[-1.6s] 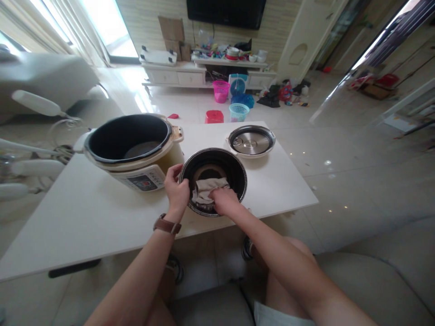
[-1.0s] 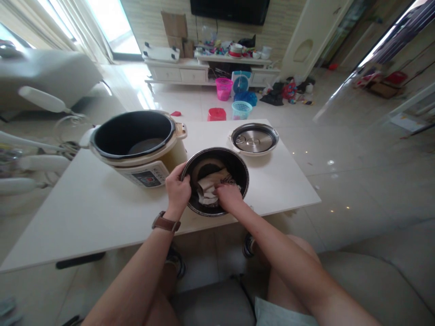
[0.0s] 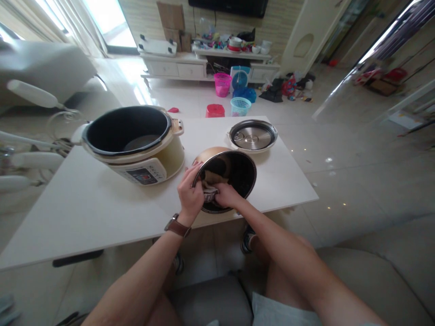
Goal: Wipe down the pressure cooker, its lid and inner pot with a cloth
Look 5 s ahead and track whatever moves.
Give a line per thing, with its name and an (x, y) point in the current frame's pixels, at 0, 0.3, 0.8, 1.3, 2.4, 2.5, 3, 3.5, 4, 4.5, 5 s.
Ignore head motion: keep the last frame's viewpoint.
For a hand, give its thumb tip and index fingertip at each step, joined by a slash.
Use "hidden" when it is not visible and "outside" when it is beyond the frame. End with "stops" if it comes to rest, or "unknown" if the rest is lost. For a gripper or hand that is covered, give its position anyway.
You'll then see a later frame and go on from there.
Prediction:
dark metal inner pot: (223, 179) (219, 180) (215, 181) (218, 179) (218, 180) (219, 180) (212, 178) stops
left hand: (198, 178)/(205, 164) (191, 177)/(193, 160) (191, 175)/(197, 160) (196, 176)/(203, 162) (192, 180)/(201, 163) (194, 181)/(203, 165) (182, 174)/(184, 158) (189, 177)/(195, 161) (195, 176)/(200, 164) (186, 173)/(190, 162) (187, 175)/(192, 159)
right hand: (216, 195)/(207, 189) (215, 198)/(206, 194) (214, 195)/(210, 194) (214, 196)/(208, 194) (213, 196)/(207, 193) (207, 194)/(200, 190) (213, 197)/(205, 193) (217, 193)/(213, 193) (217, 193)/(211, 191) (216, 193)/(214, 195) (216, 193)/(214, 194)

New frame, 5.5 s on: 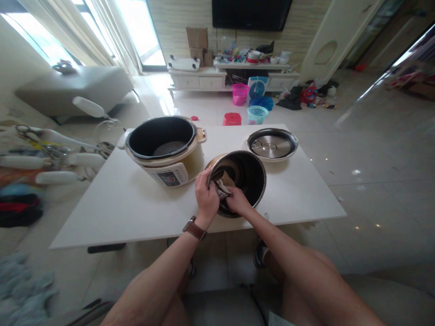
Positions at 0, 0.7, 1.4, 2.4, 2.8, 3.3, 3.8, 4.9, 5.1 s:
beige patterned cloth: (224, 186) (231, 191) (224, 194) stops
left hand: (211, 181)/(215, 169) (211, 181)/(217, 168) (208, 178)/(210, 166) (206, 175)/(210, 165) (209, 170)/(211, 166) (206, 167)/(211, 165) (209, 170)/(211, 165) (209, 172)/(207, 159) (209, 174)/(195, 152)
right hand: (227, 198)/(217, 193) (239, 197)/(234, 197) (230, 202)/(224, 202) stops

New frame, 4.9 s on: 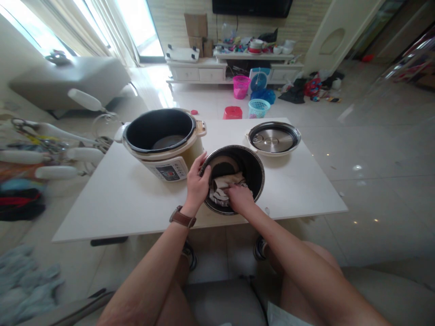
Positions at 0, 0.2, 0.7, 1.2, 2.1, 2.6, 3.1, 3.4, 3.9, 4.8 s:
beige patterned cloth: (224, 188) (224, 188) (224, 188) (225, 188) (222, 189) (217, 190) (229, 175) stops
left hand: (209, 166)/(207, 153) (210, 167)/(194, 145) (207, 168)/(207, 149) (208, 168)/(212, 152) (209, 167)/(213, 152) (206, 169)/(209, 155) (211, 168)/(216, 156) (211, 168)/(213, 153) (212, 169)/(214, 153) (217, 171)/(221, 156)
right hand: (231, 197)/(226, 196) (231, 197)/(225, 195) (231, 197)/(225, 196) (231, 197)/(225, 195) (228, 198)/(219, 192) (225, 200)/(216, 194) (241, 187)/(230, 177) (236, 189)/(225, 176) stops

